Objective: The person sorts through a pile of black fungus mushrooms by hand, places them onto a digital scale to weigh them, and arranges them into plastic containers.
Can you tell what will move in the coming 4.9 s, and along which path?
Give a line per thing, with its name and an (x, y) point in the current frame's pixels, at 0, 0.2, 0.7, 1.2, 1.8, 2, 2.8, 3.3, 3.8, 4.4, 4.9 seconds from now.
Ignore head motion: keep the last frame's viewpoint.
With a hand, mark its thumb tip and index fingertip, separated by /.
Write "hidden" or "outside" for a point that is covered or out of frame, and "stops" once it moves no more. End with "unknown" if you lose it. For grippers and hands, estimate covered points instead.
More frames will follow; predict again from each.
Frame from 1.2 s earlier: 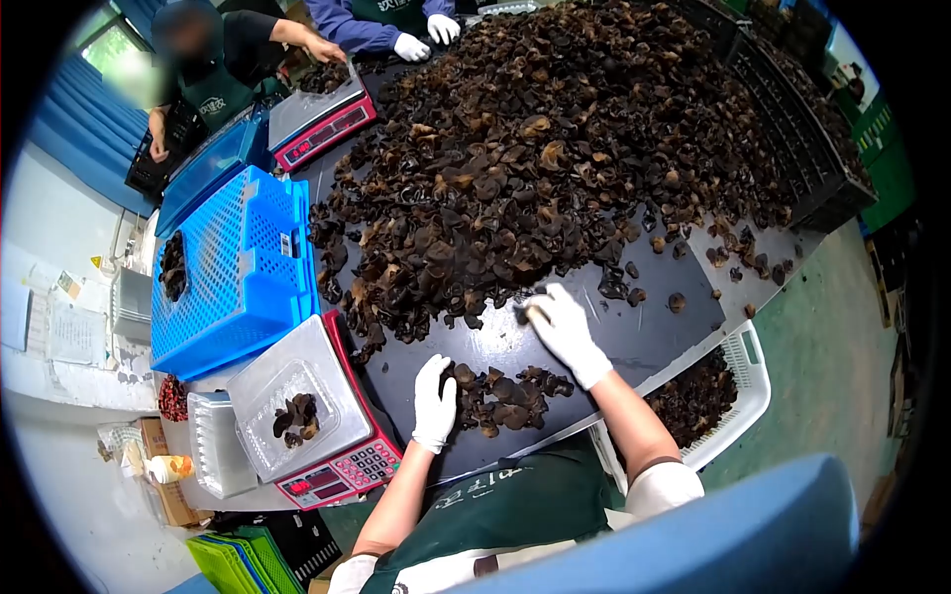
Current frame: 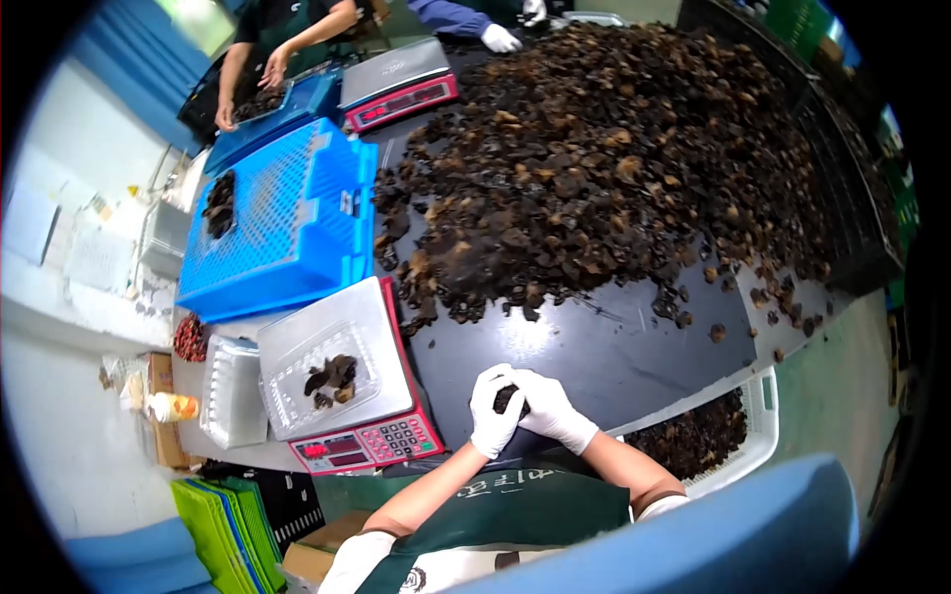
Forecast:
large handful of black fungus: (508, 399) (437, 393) (297, 394) stops
small bunch of black fungus: hidden hidden hidden hidden hidden hidden hidden (503, 334) (500, 353) (471, 397) (495, 395)
small clump of brownish fungus: hidden hidden hidden hidden hidden hidden (527, 302) (579, 354) (552, 392) (558, 415) (548, 375)
left hand: (519, 392)/(512, 378) (437, 379)/(433, 370) (275, 382)/(274, 373) (277, 392)/(269, 371) (355, 406)/(347, 378) (437, 396)/(435, 369) (500, 371)/(505, 354) (487, 354)/(487, 344) (498, 356)/(496, 343) (448, 389)/(464, 379) (479, 413)/(485, 383)
right hand: (509, 404)/(501, 373) (442, 396)/(413, 360) (302, 412)/(271, 368) (472, 395)/(468, 353) (456, 402)/(454, 359) (486, 437)/(484, 415) (528, 311)/(538, 296) (577, 362)/(581, 347) (554, 393)/(544, 375) (554, 423)/(552, 409) (538, 379)/(541, 364)

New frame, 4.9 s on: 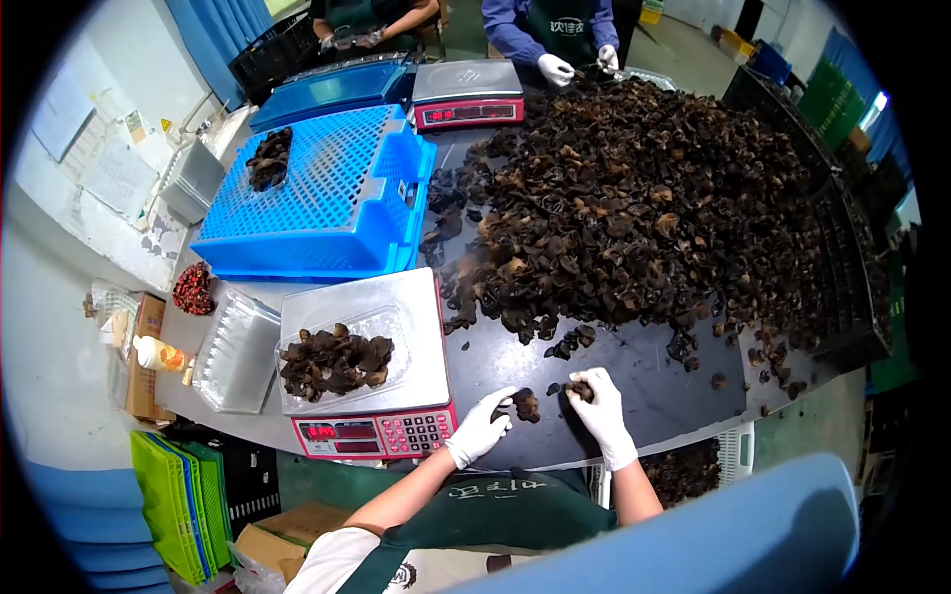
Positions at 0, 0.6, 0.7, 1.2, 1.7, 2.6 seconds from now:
small bunch of black fungus: (525, 404) (462, 439) (431, 434) hidden hidden hidden
small clump of brownish fungus: (580, 391) (573, 348) (548, 344) hidden hidden hidden
clear plastic tray: (346, 356) (346, 356) (346, 356) (336, 360) (329, 360) (318, 355)
left hand: (506, 418)/(516, 391) (466, 448)/(479, 426) (433, 444)/(443, 421) (315, 378)/(302, 347) (256, 384)/(249, 362) (295, 385)/(285, 377)
right hand: (569, 393)/(575, 380) (567, 349)/(568, 336) (540, 345)/(541, 331) (337, 370)/(332, 329) (388, 343)/(382, 333) (610, 431)/(614, 427)

